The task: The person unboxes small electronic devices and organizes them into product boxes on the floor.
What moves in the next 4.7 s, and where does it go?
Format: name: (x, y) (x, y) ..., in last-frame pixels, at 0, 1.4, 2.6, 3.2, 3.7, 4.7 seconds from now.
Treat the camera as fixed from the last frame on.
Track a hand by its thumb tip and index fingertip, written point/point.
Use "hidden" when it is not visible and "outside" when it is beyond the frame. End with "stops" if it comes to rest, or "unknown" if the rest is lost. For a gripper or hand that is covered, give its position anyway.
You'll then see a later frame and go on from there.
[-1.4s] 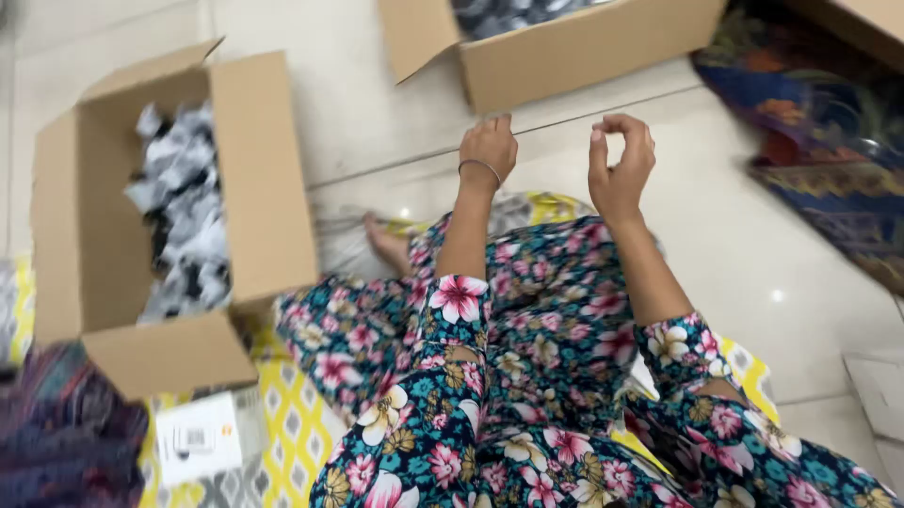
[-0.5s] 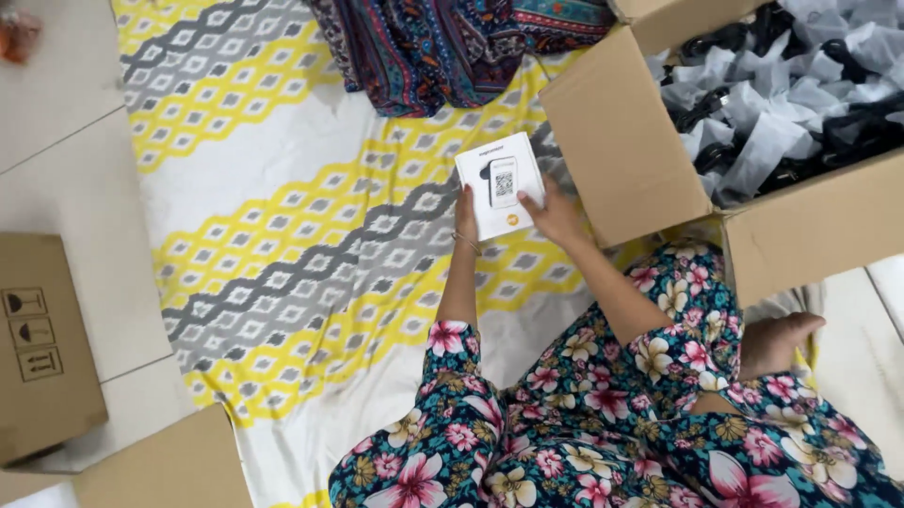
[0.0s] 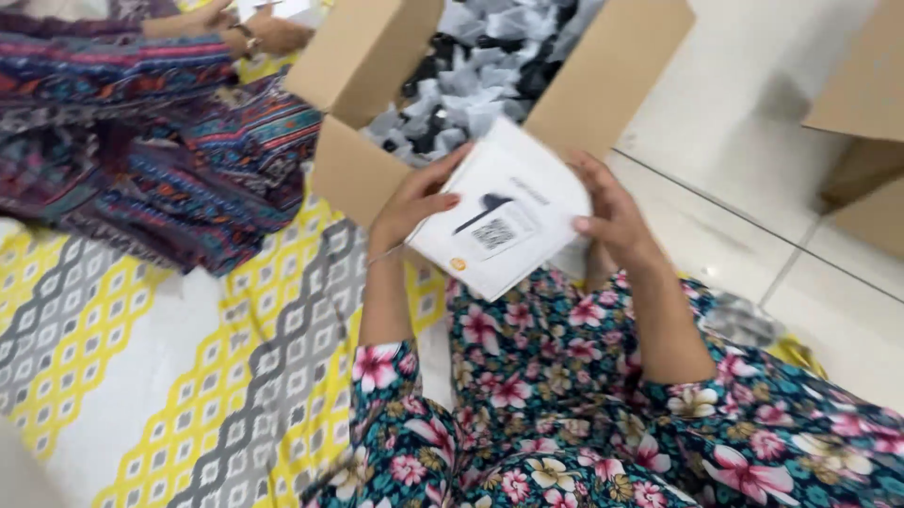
white Jio product box: (499, 212) (757, 186) (696, 249) (690, 224) stops
plastic-wrapped QR speaker device: hidden hidden hidden hidden (903, 174) outside
cardboard carton with QR cards and devices: (864, 141) (864, 141) (864, 141) outside outside outside
left hand: (456, 201)/(469, 151) (694, 222)/(701, 163) (653, 249)/(694, 193) (810, 163)/(838, 123) outside outside
right hand: (574, 227)/(575, 153) (722, 223)/(728, 207) (695, 271)/(729, 215) (834, 161)/(847, 170) outside outside

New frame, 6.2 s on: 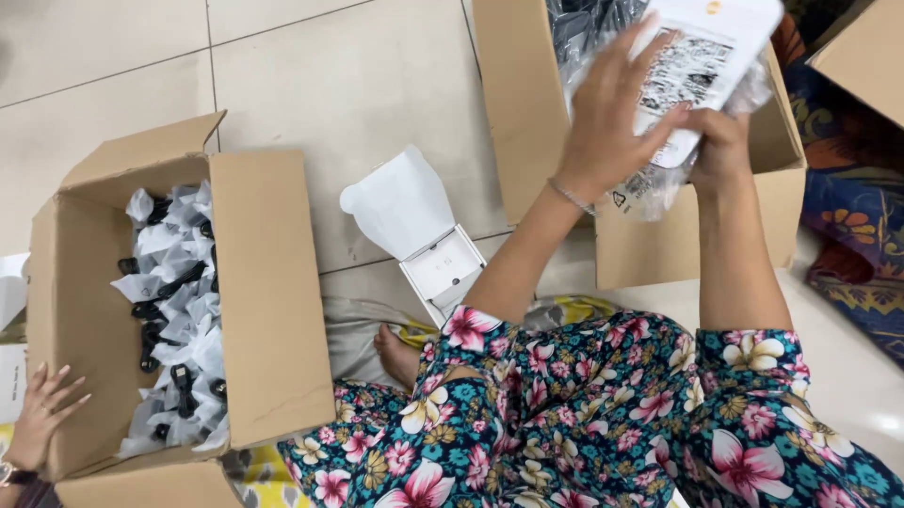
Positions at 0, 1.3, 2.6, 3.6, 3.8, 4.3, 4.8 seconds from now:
white Jio product box: (445, 275) (445, 275) (451, 254) (452, 265) (457, 261) (442, 265) (442, 265)
plastic-wrapped QR speaker device: (688, 82) (471, 347) (461, 256) (457, 263) (460, 261) (445, 272) (445, 272)
left hand: (681, 115)/(680, 44) (456, 356)/(469, 342) (454, 247)/(446, 238) (457, 301)/(427, 253) (472, 298)/(422, 251) (505, 219)/(501, 202) (618, 153)/(618, 148)
right hand: (685, 108)/(707, 59) (487, 303)/(479, 298) (476, 235)/(470, 216) (463, 269)/(476, 234) (461, 263)/(475, 235) (505, 221)/(496, 201) (648, 152)/(657, 151)

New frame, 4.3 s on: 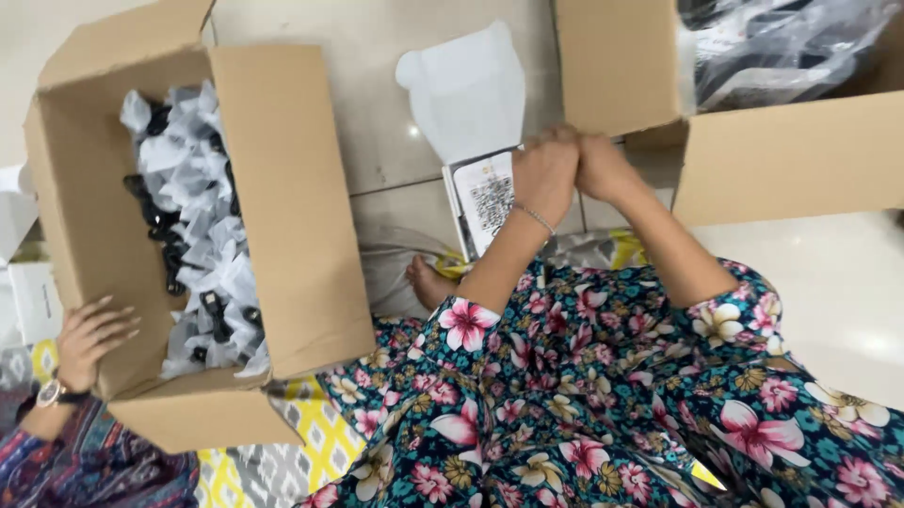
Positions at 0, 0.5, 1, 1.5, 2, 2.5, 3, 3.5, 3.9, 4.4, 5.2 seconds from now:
white Jio product box: (487, 202) (487, 202) (487, 202) (487, 202) (487, 202) (487, 202) (481, 215) (484, 236) (487, 239) (489, 233) (494, 247)
white QR code card: hidden hidden hidden hidden (551, 131) (489, 190) (490, 216) (496, 234) (497, 221) hidden hidden
left hand: (559, 155)/(556, 132) (701, 62)/(699, 54) (665, 74)/(657, 55) (702, 44)/(701, 25) (502, 109)/(498, 110) (456, 182)/(446, 184) (368, 129)/(404, 140) (474, 213)/(454, 175) (471, 212)/(458, 173) (469, 257)/(469, 214) (413, 244)/(420, 182)
right hand: (561, 159)/(552, 132) (736, 60)/(746, 59) (706, 60)/(716, 45) (739, 25)/(733, 30) (575, 64)/(582, 56) (493, 156)/(490, 133) (535, 85)/(518, 92) (536, 231)/(517, 179) (536, 218)/(521, 177) (541, 272)/(518, 233) (568, 229)/(538, 171)

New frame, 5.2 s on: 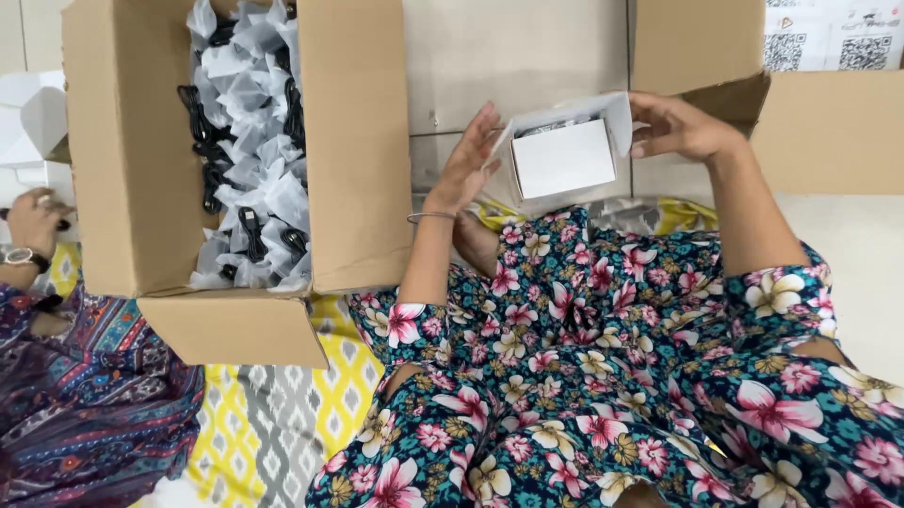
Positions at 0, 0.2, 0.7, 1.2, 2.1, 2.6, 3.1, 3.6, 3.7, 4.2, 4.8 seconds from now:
white Jio product box: (562, 155) (560, 155) (561, 151) (567, 150) (565, 159) (567, 152) (559, 145) (561, 154) (559, 155) (560, 150) (556, 138)
left hand: (482, 150)/(489, 105) (511, 133)/(502, 109) (516, 148)/(512, 114) (521, 167)/(520, 119) (547, 181)/(540, 127) (581, 192)/(536, 115) (580, 177)/(541, 115) (594, 171)/(542, 121) (594, 176)/(541, 122) (593, 175)/(537, 113) (555, 104)/(566, 78)
right hand: (630, 158)/(607, 100) (615, 148)/(599, 102) (603, 159)/(609, 107) (614, 168)/(614, 103) (602, 162)/(580, 139) (592, 159)/(579, 118) (560, 146)/(560, 102) (562, 112)/(557, 95) (564, 112)/(558, 99) (559, 104)/(561, 99) (521, 181)/(581, 107)

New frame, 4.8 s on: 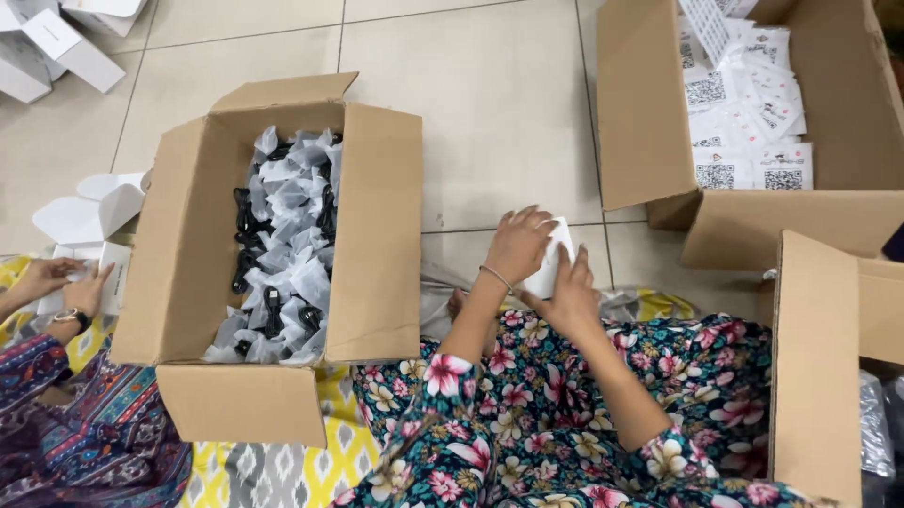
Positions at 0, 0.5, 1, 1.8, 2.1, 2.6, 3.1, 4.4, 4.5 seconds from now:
white Jio product box: (548, 258) (551, 279) (542, 277) (545, 283) (547, 281) (555, 270) (547, 267) outside outside
cardboard carton with a few bagged black devices: (847, 374) (847, 374) (847, 374) (847, 374) (847, 374) (847, 374) (847, 374) (869, 462) (873, 456)
left hand: (547, 240)/(555, 224) (547, 259)/(546, 252) (534, 257)/(541, 246) (537, 262)/(538, 253) (534, 259)/(536, 250) (549, 275)/(532, 244) (531, 303)/(523, 244) outside outside
right hand: (520, 297)/(568, 245) (560, 317)/(554, 248) (553, 314)/(547, 249) (563, 315)/(547, 250) (563, 314)/(554, 243) (574, 301)/(563, 236) (560, 301)/(571, 232) outside outside

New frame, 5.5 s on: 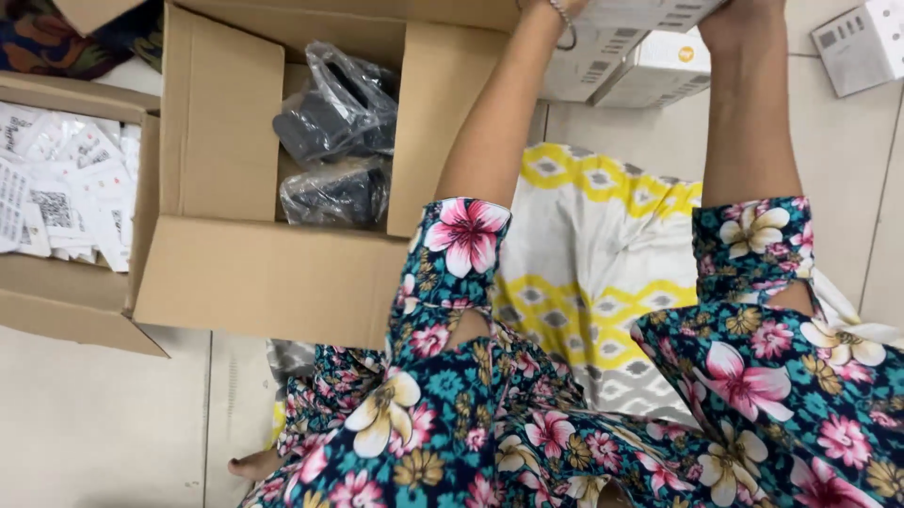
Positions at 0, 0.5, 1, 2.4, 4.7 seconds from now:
white Jio product box: (637, 80) (646, 61) (513, 35) (513, 35) hidden
cardboard carton with a few bagged black devices: (332, 169) (332, 169) (332, 169) (332, 169) (315, 238)
white Jio product box: (657, 68) (657, 68) (584, 77) outside hidden

